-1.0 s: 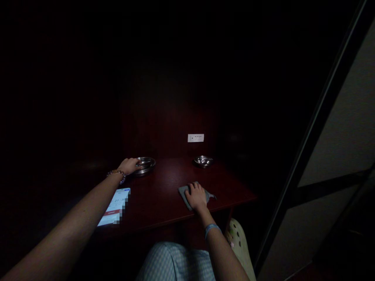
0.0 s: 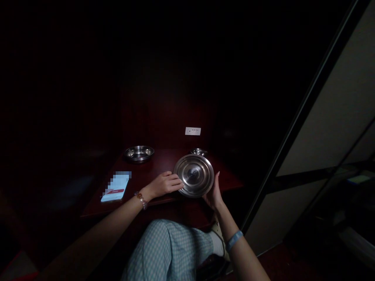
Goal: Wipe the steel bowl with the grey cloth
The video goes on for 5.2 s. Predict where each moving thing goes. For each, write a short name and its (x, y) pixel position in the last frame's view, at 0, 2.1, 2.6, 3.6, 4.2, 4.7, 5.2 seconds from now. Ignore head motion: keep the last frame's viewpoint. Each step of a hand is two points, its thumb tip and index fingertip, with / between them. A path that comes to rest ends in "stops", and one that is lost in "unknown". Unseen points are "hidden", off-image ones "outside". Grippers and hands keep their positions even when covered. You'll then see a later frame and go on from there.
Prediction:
steel bowl: (193, 176) (178, 168) (173, 165) (176, 167) stops
grey cloth: hidden hidden (181, 164) (185, 169) stops
left hand: (176, 182)/(182, 186) (167, 164)/(169, 165) (163, 164)/(168, 164) (164, 164)/(167, 163) (165, 165)/(168, 165) (169, 167)/(169, 167) (170, 169)/(169, 169)

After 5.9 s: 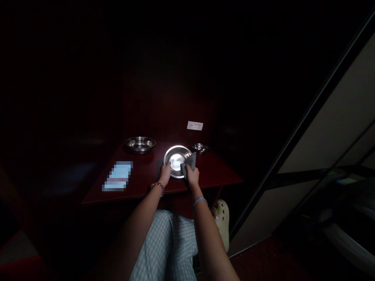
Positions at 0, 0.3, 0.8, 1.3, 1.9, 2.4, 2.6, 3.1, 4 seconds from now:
right hand: (186, 165)/(184, 168) (190, 162)/(185, 165) (191, 161)/(198, 158) (188, 162)/(197, 156) (190, 162)/(194, 156) (193, 161)/(194, 155) (195, 160)/(194, 155) (193, 161)/(189, 163) (186, 165)/(188, 163)

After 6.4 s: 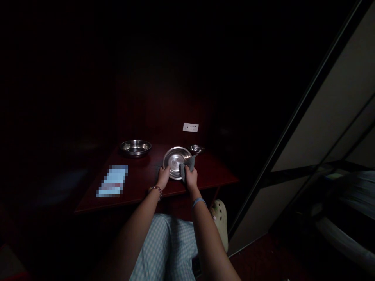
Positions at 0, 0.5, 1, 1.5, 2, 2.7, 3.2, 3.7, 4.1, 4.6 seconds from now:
left hand: (171, 166)/(169, 165) (172, 163)/(171, 161) (172, 163)/(172, 162) (174, 163)/(173, 162) (173, 163)/(173, 162) (176, 162)/(174, 159) (178, 163)/(175, 160) unknown

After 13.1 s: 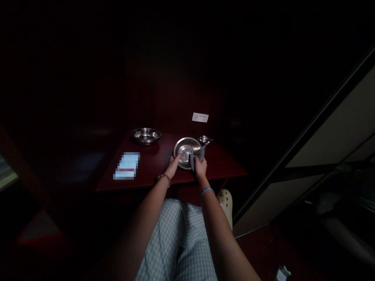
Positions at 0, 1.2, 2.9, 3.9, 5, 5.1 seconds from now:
steel bowl: (187, 153) (186, 151) (187, 153) (195, 152) (189, 156) (189, 156)
left hand: (182, 153)/(180, 150) (181, 153)/(179, 150) (179, 154)/(179, 152) (192, 159)/(188, 149) (183, 152)/(184, 152) (183, 152)/(184, 152)

